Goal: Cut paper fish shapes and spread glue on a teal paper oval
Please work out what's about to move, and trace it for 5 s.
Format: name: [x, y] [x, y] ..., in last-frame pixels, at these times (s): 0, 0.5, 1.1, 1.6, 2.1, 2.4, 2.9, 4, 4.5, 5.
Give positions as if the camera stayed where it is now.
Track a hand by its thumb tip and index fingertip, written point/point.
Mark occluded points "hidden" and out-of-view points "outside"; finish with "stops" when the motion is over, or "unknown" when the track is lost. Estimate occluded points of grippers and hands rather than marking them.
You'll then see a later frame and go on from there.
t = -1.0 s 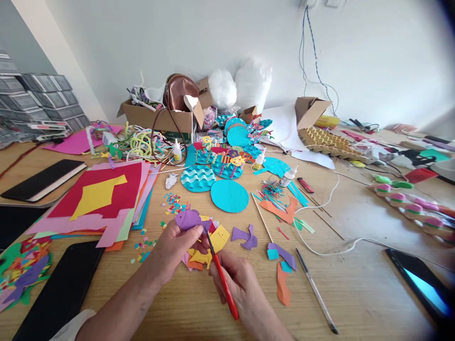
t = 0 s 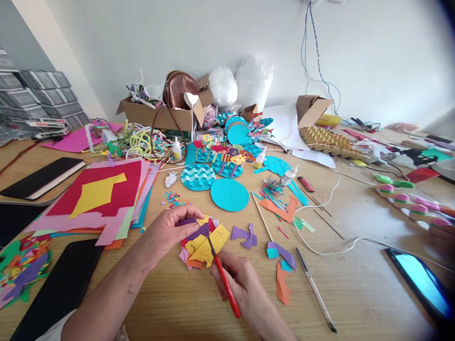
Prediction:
red-handled scissors: [224, 279] [227, 276] [227, 275] [228, 275] [228, 279] [227, 281] [229, 285] [253, 308] [266, 295] [248, 292]
purple paper fish: [193, 230] [196, 242] [200, 248] [200, 248] [199, 250] [198, 254] [198, 256] [220, 269] [203, 242] [187, 275]
left hand: [203, 225]/[205, 220] [210, 229]/[205, 235] [213, 230]/[206, 239] [213, 231]/[205, 240] [211, 233]/[203, 241] [213, 236]/[205, 244] [214, 240]/[204, 248] [237, 264]/[229, 263] [213, 237]/[209, 241] [192, 267]/[193, 273]
right hand: [209, 265]/[219, 283] [212, 260]/[219, 282] [215, 258]/[215, 279] [214, 258]/[219, 282] [214, 262]/[223, 286] [213, 265]/[221, 286] [215, 269]/[224, 291] [241, 288]/[248, 318] [254, 278]/[263, 300] [241, 281]/[247, 298]

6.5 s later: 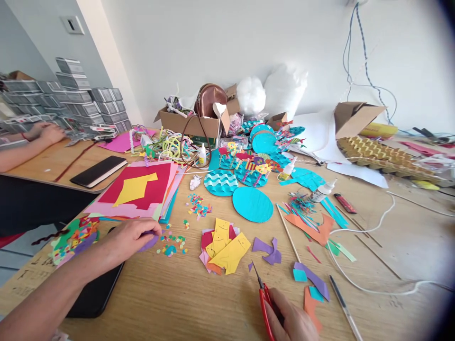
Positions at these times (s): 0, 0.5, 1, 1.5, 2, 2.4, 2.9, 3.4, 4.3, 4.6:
red-handled scissors: hidden hidden [265, 304] [274, 309] [271, 309] [282, 318] [256, 328] [263, 328] stops
purple paper fish: [149, 242] [149, 196] [176, 217] [257, 226] [272, 231] [276, 233] stops
bunch of purple, teal and orange paper scraps: [310, 280] [310, 280] [310, 280] [310, 280] [310, 280] [310, 280] [310, 280] [308, 276] [292, 269] [280, 260]
left hand: [153, 235]/[159, 237] [153, 191]/[156, 191] [180, 211]/[183, 214] [263, 222]/[265, 227] [286, 233]/[288, 227] [282, 221]/[291, 229] [251, 311]/[264, 323] [248, 306]/[258, 322] [244, 297]/[254, 312] [243, 296]/[252, 312]

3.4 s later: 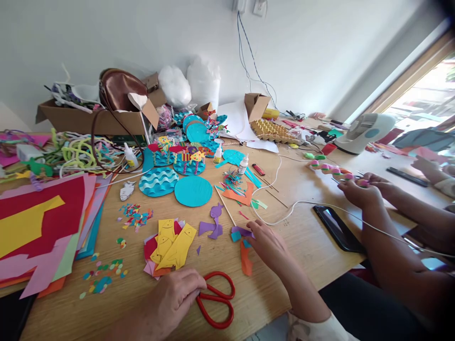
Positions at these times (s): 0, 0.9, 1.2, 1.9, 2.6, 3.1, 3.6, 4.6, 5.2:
bunch of purple, teal and orange paper scraps: [242, 234] [230, 235] [223, 232] [219, 230] [249, 251] [244, 249] [242, 253] [235, 253] [244, 197]
left hand: [198, 287]/[207, 296] [194, 282]/[203, 290] [193, 282]/[202, 290] stops
right hand: [249, 236]/[246, 234] [226, 235]/[222, 232] [224, 234]/[220, 226] [224, 235]/[223, 233] [265, 255]/[259, 255] [254, 249]/[246, 244] [255, 254]/[251, 254] [247, 252]/[244, 252] [249, 202]/[250, 201]

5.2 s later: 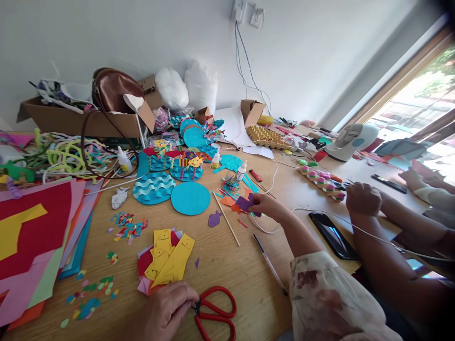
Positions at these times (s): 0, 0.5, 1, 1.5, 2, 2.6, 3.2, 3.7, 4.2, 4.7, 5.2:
red-handled scissors: [213, 314] [210, 317] [206, 315] [236, 267] [238, 265] [272, 254] [278, 254] stops
stack of small colored papers with fish drawings: [165, 259] [165, 259] [169, 260] [174, 257] [187, 263] [190, 264] [194, 261] [188, 262] [205, 253] [219, 262] [229, 263]
left hand: [191, 300]/[198, 308] [153, 262]/[160, 257] [153, 270]/[164, 250] [164, 275]/[176, 250] [173, 276]/[184, 251] [169, 282]/[183, 257] [178, 277]/[185, 254] [142, 276]/[157, 250] [160, 298]/[189, 269] [157, 282]/[175, 257] [148, 305]/[174, 276]
right hand: [247, 210]/[249, 208] [246, 226]/[246, 226] [223, 320]/[213, 319] [250, 275]/[243, 274] [250, 271]/[241, 265] [274, 257]/[277, 262] [257, 259]/[253, 258] [179, 263]/[170, 250] [183, 279]/[176, 260] [201, 271]/[191, 264] [201, 272]/[201, 278]

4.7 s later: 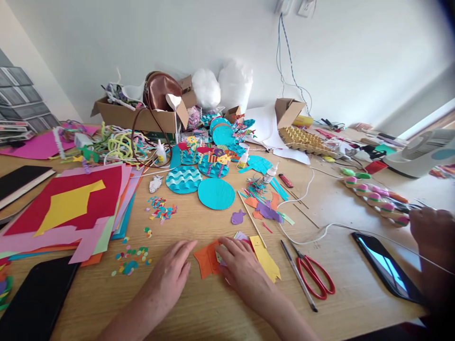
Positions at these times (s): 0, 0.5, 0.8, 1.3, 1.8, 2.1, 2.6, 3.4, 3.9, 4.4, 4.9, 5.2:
stack of small colored papers with fish drawings: [243, 258] [254, 261] [259, 262] [239, 249] stops
pile of round paper confetti: [131, 260] [131, 260] [131, 260] [132, 260] [140, 242] [136, 244] [136, 244] [136, 244] [136, 244] [134, 244] [135, 241] [142, 234]
pile of tiny colored paper bits: [161, 209] [161, 209] [161, 209] [161, 209] [161, 209] [161, 210] [160, 209] [157, 204] stops
left hand: [183, 261]/[199, 244] [174, 279]/[197, 261] [150, 293]/[168, 265] [127, 319]/[132, 282] [137, 275]/[142, 248] [129, 290]/[134, 259] [150, 299]/[169, 292] [145, 295]/[164, 291] [137, 299]/[157, 292] [132, 303]/[154, 298] [132, 303]/[154, 297] [129, 305]/[151, 297]
right hand: [222, 263]/[213, 254] [222, 264]/[221, 269] [223, 269]/[214, 268] [144, 327]/[145, 276] [144, 279]/[145, 246] [166, 252]/[163, 225] [157, 245]/[165, 215] [148, 244]/[153, 217] unknown

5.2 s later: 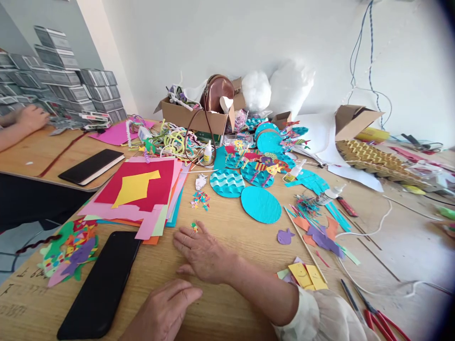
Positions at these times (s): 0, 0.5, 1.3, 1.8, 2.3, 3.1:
pile of round paper confetti: [192, 229] [189, 233] [186, 224] [188, 220] stops
left hand: [188, 297]/[208, 298] [177, 281]/[197, 268] [185, 250]/[189, 232] [175, 252]/[186, 237] [183, 249]/[192, 233] [248, 212]/[250, 204]
right hand: [173, 274]/[171, 244] [195, 290]/[188, 254] [191, 256]/[191, 227] [186, 268]/[185, 236] [197, 256]/[196, 231] [270, 196]/[270, 193]

